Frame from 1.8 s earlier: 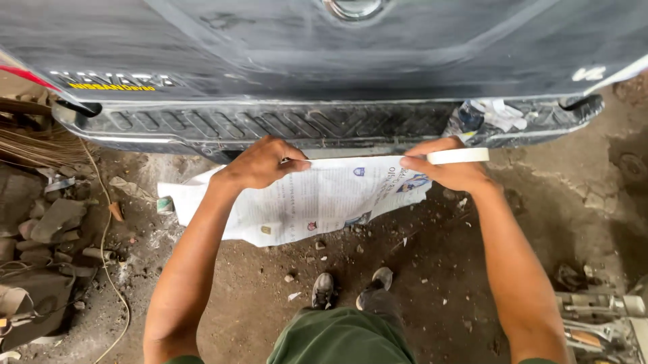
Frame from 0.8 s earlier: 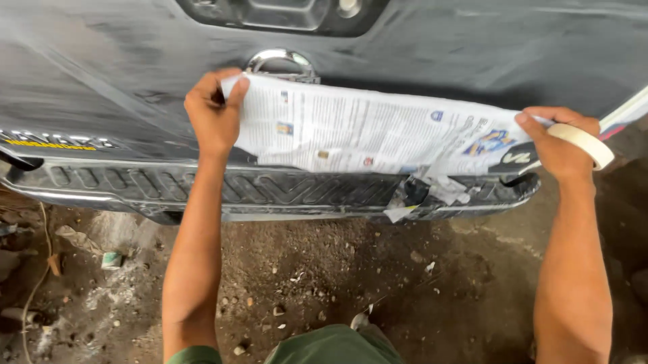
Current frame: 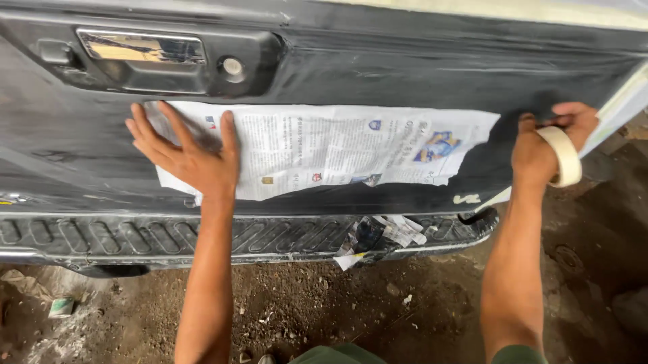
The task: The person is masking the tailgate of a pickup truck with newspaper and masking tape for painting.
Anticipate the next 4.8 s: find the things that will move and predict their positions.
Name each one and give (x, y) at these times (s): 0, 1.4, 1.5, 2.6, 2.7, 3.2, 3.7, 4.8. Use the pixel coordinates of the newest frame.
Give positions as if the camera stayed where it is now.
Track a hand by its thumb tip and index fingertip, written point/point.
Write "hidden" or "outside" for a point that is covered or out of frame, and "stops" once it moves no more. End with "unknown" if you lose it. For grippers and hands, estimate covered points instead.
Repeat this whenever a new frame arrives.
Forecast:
long torn newspaper sheet: (324, 147) (373, 154) (376, 158) (377, 165) (378, 165) (379, 166) (377, 164) (366, 171)
roll of masking tape: (560, 156) (375, 121) (377, 116) (376, 110) (376, 111) (378, 113) (366, 171) (375, 132)
left hand: (228, 117)/(158, 102) (378, 158)/(366, 152) (379, 151)/(370, 148) (360, 143)/(356, 136) (361, 139)/(355, 144) (364, 148)/(356, 139) (334, 143)/(336, 137) (242, 91)/(233, 92)
right hand: (514, 121)/(544, 109) (365, 155)/(376, 143) (365, 149)/(379, 137) (368, 139)/(370, 136) (368, 138)/(369, 137) (368, 141)/(371, 138) (370, 161)/(403, 112) (389, 142)/(400, 118)

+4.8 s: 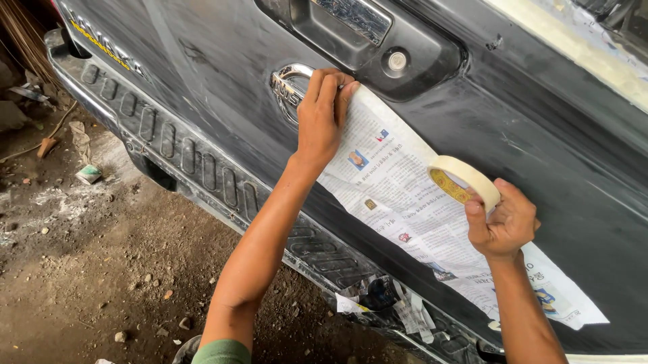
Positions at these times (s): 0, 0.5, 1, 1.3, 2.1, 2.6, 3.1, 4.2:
long torn newspaper sheet: (433, 217) (436, 220) (438, 212) (441, 212) (445, 210) (428, 199) (434, 201) (386, 190)
roll of masking tape: (463, 184) (462, 185) (459, 177) (468, 204) (486, 196) (477, 221) (545, 265) (568, 344)
left hand: (356, 84)/(348, 82) (336, 87)/(328, 77) (393, 129)/(366, 88) (404, 135)/(364, 86) (426, 151)/(390, 99) (459, 202)/(447, 151) (461, 200)/(441, 149) (493, 256)/(509, 221)
right hand: (473, 202)/(499, 184) (473, 200)/(498, 182) (468, 192)/(490, 177) (458, 214)/(458, 189) (491, 212)/(476, 177) (489, 255)/(500, 232) (536, 276)/(533, 241) outside

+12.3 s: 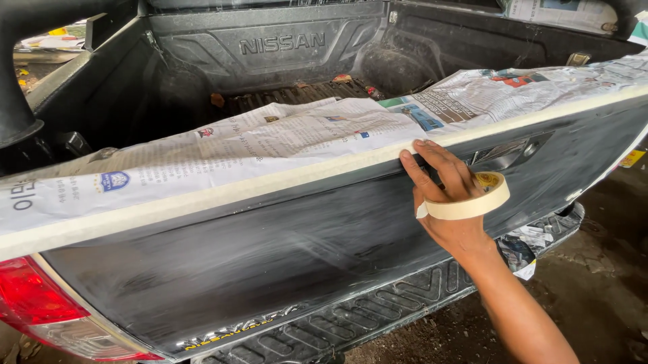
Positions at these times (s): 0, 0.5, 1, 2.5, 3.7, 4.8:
long torn newspaper sheet: (208, 162) (206, 159) (211, 151) (199, 149) (193, 144) (207, 156)
roll of masking tape: (466, 197) (456, 200) (446, 204) (379, 209) (321, 227) (262, 241)
right hand: (423, 178)/(402, 152) (417, 178)/(395, 151) (409, 183)/(395, 152) (338, 189)/(319, 158) (280, 197)/(253, 167) (228, 213)/(188, 190)

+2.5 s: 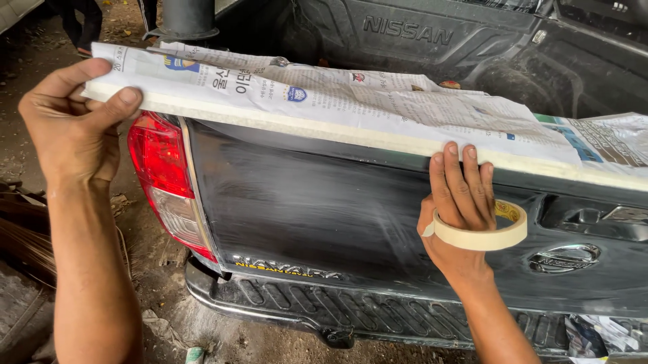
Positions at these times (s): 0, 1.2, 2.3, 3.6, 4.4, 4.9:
long torn newspaper sheet: (339, 109) (340, 102) (357, 117) (338, 125) (326, 129) (317, 125)
roll of masking tape: (479, 224) (423, 218) (373, 209) (353, 217) (299, 193) (275, 175)
left hand: (131, 87)/(108, 65) (163, 87)/(140, 57) (219, 94)/(224, 54) (207, 97)/(214, 52) (232, 102)/(228, 53) (237, 108)/(230, 60)
right hand: (440, 192)/(438, 155) (388, 177)/(379, 142) (341, 174)/(320, 142) (327, 178)/(302, 145) (264, 167)/(249, 123) (245, 157)/(226, 111)

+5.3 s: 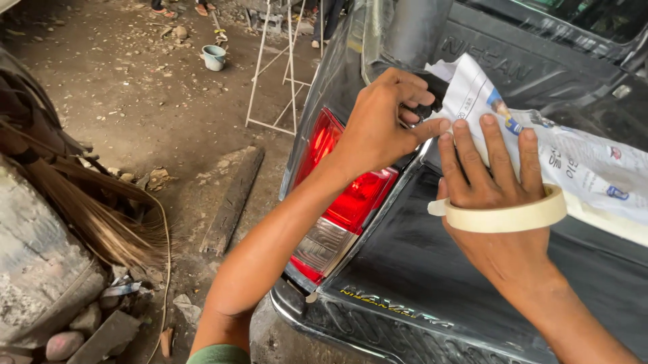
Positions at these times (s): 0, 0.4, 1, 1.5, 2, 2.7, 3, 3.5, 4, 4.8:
long torn newspaper sheet: (607, 187) (562, 169) (485, 126) (480, 129) (526, 176) (543, 172) (541, 171) (529, 170) (518, 174) (484, 151)
roll of masking tape: (504, 209) (499, 216) (462, 253) (459, 260) (447, 245) (441, 243) (440, 240) (435, 237) (426, 237) (434, 250)
left hand: (446, 125)/(435, 95) (433, 121)/(430, 108) (448, 129)/(439, 129) (438, 158)/(445, 136) (426, 144)/(428, 130) (413, 138)/(421, 126) (410, 139)/(417, 125) (404, 141)/(418, 117) (400, 146)/(411, 111) (416, 161)/(453, 152)
right hand: (450, 180)/(451, 135) (444, 182)/(444, 138) (448, 200)/(458, 171) (445, 207)/(457, 174) (418, 195)/(425, 158) (411, 193)/(416, 155) (409, 192)/(412, 154) (405, 193)/(403, 151) (400, 195)/(393, 151) (401, 199)/(414, 161)

